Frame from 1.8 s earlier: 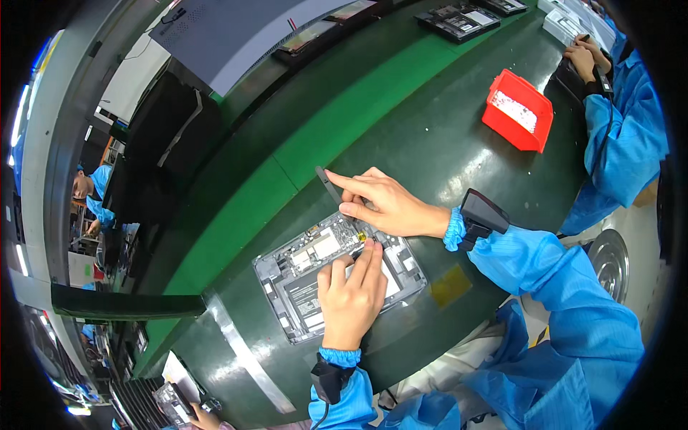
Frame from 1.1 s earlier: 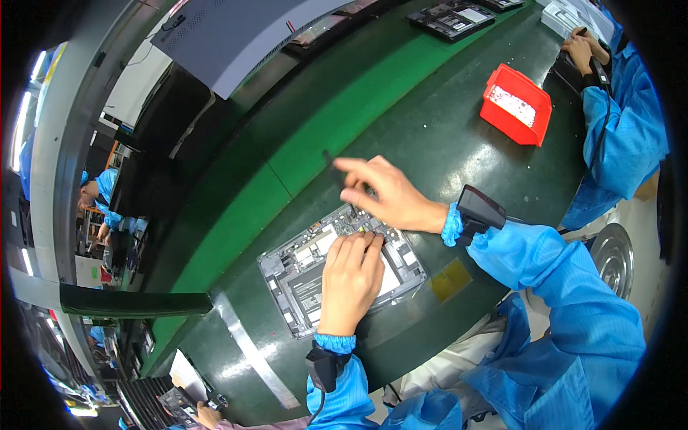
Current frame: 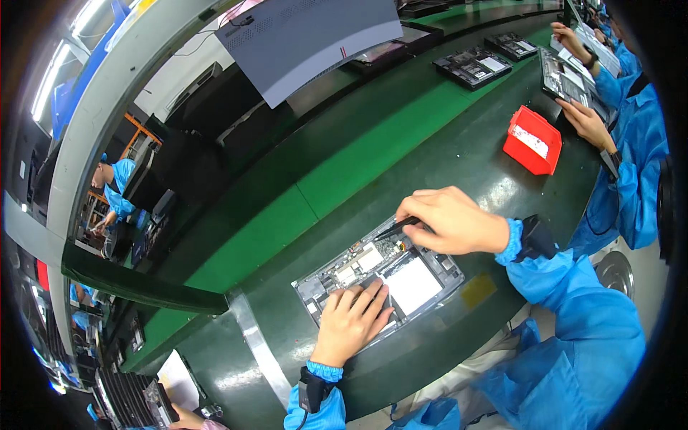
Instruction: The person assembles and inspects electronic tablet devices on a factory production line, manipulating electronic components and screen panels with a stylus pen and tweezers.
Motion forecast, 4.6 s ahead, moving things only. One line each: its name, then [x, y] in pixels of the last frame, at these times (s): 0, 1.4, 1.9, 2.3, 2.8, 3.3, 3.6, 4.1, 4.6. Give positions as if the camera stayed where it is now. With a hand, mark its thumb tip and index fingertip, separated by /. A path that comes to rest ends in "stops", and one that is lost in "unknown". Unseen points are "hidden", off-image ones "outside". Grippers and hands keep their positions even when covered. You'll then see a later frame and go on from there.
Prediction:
black tweezers: [396, 228] [384, 267] [383, 266] [383, 267] [383, 267] [383, 267] [383, 267] [404, 248] [402, 247]
right hand: [409, 234]/[410, 223] [402, 266]/[399, 256] [401, 265]/[398, 256] [401, 266]/[399, 256] [401, 266]/[399, 256] [402, 266]/[398, 256] [401, 266]/[399, 256] [392, 259]/[402, 252] [393, 256]/[400, 249]

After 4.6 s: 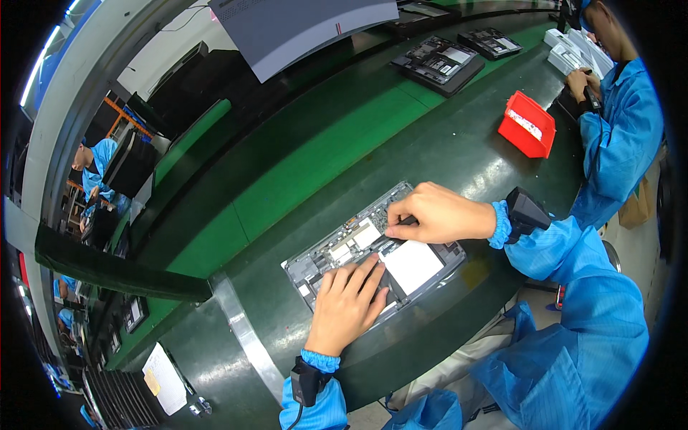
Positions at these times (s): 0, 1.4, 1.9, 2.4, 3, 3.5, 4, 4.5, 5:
black tweezers: [400, 224] [402, 223] [394, 225] [396, 223] [391, 226] [359, 218] [357, 219] [368, 230] [391, 260]
right hand: [391, 233]/[398, 226] [393, 235]/[403, 227] [388, 234]/[397, 227] [388, 235]/[398, 227] [386, 238]/[394, 230] [377, 238]/[374, 211] [376, 242]/[370, 216] [380, 240]/[368, 223] [394, 249]/[381, 244]

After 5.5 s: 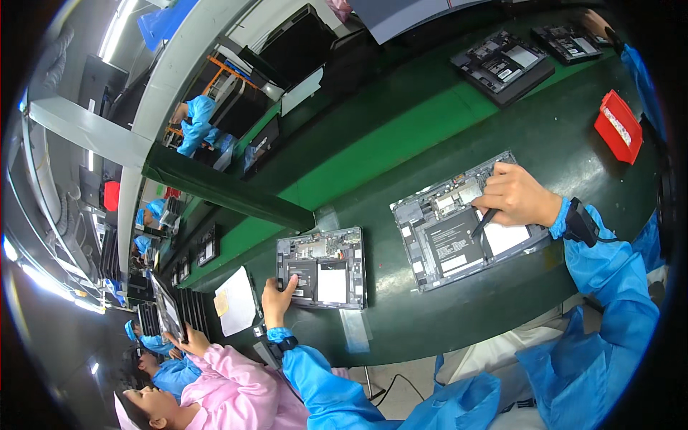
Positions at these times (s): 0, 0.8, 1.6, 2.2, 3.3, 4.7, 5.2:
black tweezers: [485, 220] [537, 163] [553, 257] [550, 319] [563, 256] [519, 222] [528, 204]
open-backed grey tablet: [321, 269] [346, 229] [578, 153] [562, 145] stops
small yellow tape piece: hidden hidden hidden [533, 263] [534, 263] [488, 231] [487, 232]
left hand: [290, 278]/[271, 281] [278, 273]/[285, 265] [504, 314]/[513, 292] [523, 327]/[533, 315] [541, 307]/[540, 276] [493, 277]/[489, 248] [425, 257]/[400, 241]
right hand: [487, 211]/[478, 205] [523, 165]/[516, 170] [623, 167]/[610, 167] [593, 257]/[591, 250] [550, 265]/[551, 257] [515, 233]/[511, 219] [523, 209]/[518, 206]

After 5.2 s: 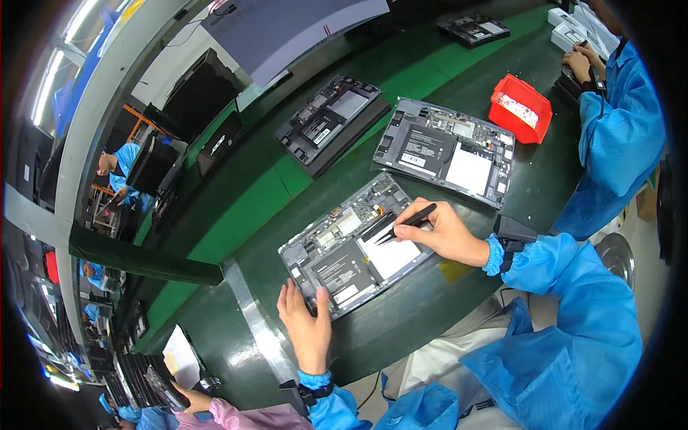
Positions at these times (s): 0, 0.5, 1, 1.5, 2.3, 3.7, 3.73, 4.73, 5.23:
black tweezers: [406, 224] [416, 215] [425, 207] [406, 193] [403, 211] [372, 243] [373, 243] [363, 247] [361, 248]
open-backed grey tablet: [355, 245] [323, 221] [204, 220] stops
open-backed grey tablet: [330, 121] [330, 121] [330, 121] [316, 125] [343, 249] [360, 260] stops
left hand: [318, 292]/[295, 282] [257, 266]/[261, 256] [210, 200]/[204, 201] [280, 146]/[282, 151] [291, 289]/[289, 266] [366, 292]/[361, 274] stops
right hand: [399, 230]/[397, 227] [409, 220]/[402, 218] [415, 217]/[408, 213] [403, 195]/[397, 196] [398, 214]/[390, 215] [375, 258]/[370, 243] [376, 255]/[372, 242] stops

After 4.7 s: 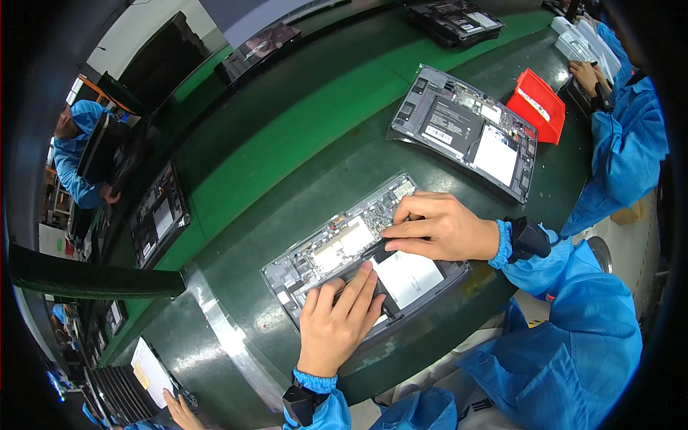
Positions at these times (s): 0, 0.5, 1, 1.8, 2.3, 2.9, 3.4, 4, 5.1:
black tweezers: [376, 246] [374, 247] [398, 229] [389, 225] [336, 223] [383, 267] [457, 235] hidden hidden
yellow tape sheet: [478, 278] [478, 278] [478, 278] [478, 278] [478, 278] [478, 278] [478, 278] hidden [392, 339]
left hand: [372, 298]/[371, 278] [372, 298]/[370, 276] [373, 295]/[372, 272] [370, 293]/[370, 271] [374, 291]/[370, 271] [370, 290]/[370, 270] [440, 340]/[431, 319] [517, 282]/[536, 270] [382, 355]/[394, 345]
right hand: [397, 251]/[392, 235] [396, 250]/[388, 236] [391, 240]/[399, 230] [380, 238]/[389, 228] [368, 246]/[362, 215] [390, 257]/[369, 251] [452, 240]/[444, 228] [445, 314]/[423, 301] [502, 251]/[505, 240]

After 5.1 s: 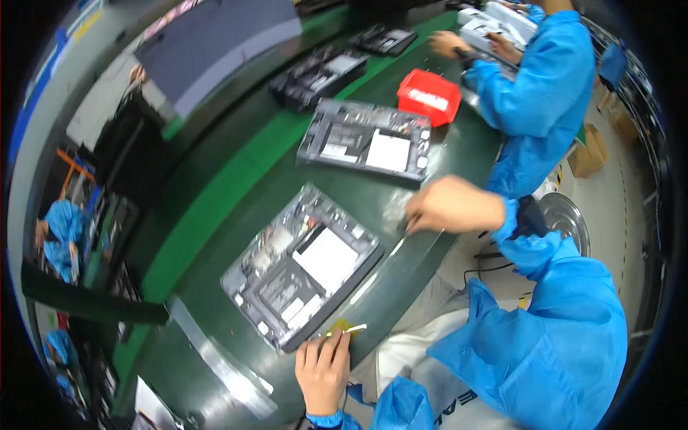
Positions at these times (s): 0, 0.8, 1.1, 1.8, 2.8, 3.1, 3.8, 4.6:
black tweezers: hidden [404, 324] [377, 288] [376, 303] [334, 252] [341, 247] [380, 293] [387, 256]
left hand: [340, 349]/[344, 336] [397, 348]/[387, 343] [385, 333]/[362, 318] [382, 335]/[363, 318] [336, 311]/[318, 289] [338, 299]/[320, 282] [389, 342]/[371, 324] [382, 340]/[370, 322]
right hand: [416, 229]/[418, 219] [400, 345]/[389, 337] [366, 303]/[364, 294] [364, 309]/[354, 301] [334, 267]/[324, 259] [337, 268]/[329, 259] [376, 308]/[370, 298] [377, 278]/[370, 260]

